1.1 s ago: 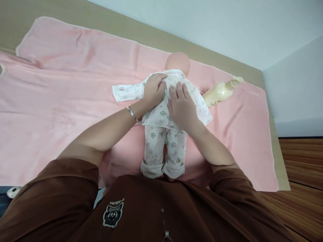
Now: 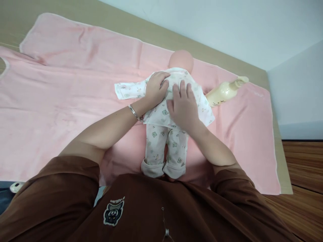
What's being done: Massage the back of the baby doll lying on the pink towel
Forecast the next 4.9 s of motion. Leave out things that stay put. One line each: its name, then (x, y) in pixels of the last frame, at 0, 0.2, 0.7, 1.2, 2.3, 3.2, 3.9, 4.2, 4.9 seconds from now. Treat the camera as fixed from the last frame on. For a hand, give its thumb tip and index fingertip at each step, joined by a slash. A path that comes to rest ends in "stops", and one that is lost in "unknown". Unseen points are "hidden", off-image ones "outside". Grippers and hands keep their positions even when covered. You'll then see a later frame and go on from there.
left hand: (167, 81)/(171, 78) (166, 81)/(171, 78) (173, 87)/(176, 80) (169, 81)/(170, 80) (172, 87)/(175, 78) (174, 82)/(175, 74) (174, 91)/(177, 82) (169, 80)/(171, 78) (170, 81)/(173, 77)
right hand: (169, 100)/(172, 84) (166, 103)/(166, 87) (180, 87)/(183, 75) (178, 95)/(178, 80) (182, 89)/(184, 78) (179, 88)/(182, 76) (179, 89)/(182, 76) (173, 99)/(173, 81) (178, 94)/(182, 79)

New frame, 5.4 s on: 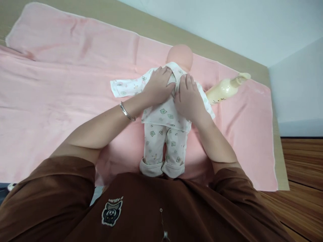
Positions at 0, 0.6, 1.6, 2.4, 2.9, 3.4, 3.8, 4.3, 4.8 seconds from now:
left hand: (174, 81)/(175, 77) (173, 84)/(177, 80) (174, 81)/(177, 79) (177, 80)/(173, 73) (177, 80)/(172, 74) (177, 78)/(173, 75) (176, 77)/(171, 74) (171, 80)/(172, 82) (175, 90)/(177, 89)
right hand: (177, 93)/(182, 77) (179, 91)/(184, 76) (176, 91)/(180, 75) (179, 85)/(185, 79) (179, 85)/(185, 78) (178, 84)/(185, 81) (179, 83)/(186, 81) (179, 88)/(183, 84) (183, 80)/(184, 81)

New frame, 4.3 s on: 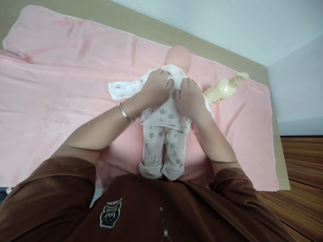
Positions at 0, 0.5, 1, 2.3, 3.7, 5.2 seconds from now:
left hand: (169, 80)/(170, 83) (173, 90)/(175, 89) (171, 85)/(171, 81) (170, 79)/(169, 77) (167, 78)/(167, 74) (173, 80)/(166, 81)
right hand: (177, 89)/(181, 84) (181, 80)/(182, 82) (180, 82)/(181, 82) (178, 83)/(180, 84) (176, 87)/(179, 83) (177, 86)/(179, 91)

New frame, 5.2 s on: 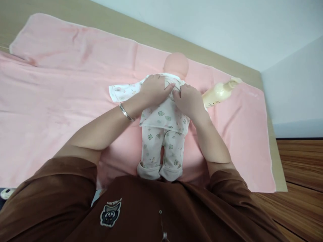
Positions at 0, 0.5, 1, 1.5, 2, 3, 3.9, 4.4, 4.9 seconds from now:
left hand: (171, 84)/(165, 85) (167, 88)/(168, 94) (169, 84)/(167, 82) (169, 83)/(167, 85) (170, 83)/(165, 82) (165, 83)/(167, 80) (165, 80)/(166, 80) (165, 81)/(167, 80) (169, 69)/(172, 77)
right hand: (175, 90)/(178, 94) (176, 87)/(180, 88) (178, 85)/(178, 89) (177, 84)/(181, 86) (177, 85)/(182, 86) (172, 97)/(173, 76) (173, 95)/(174, 75) (167, 98)/(169, 81) (191, 105)/(190, 80)

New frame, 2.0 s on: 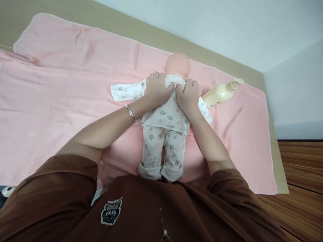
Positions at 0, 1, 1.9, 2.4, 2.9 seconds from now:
left hand: (171, 83)/(167, 82) (167, 83)/(168, 80) (167, 80)/(168, 80) (167, 81)/(169, 80) (171, 69)/(174, 78)
right hand: (179, 85)/(183, 86) (173, 97)/(175, 76) (175, 95)/(176, 75) (169, 98)/(170, 81) (193, 105)/(193, 80)

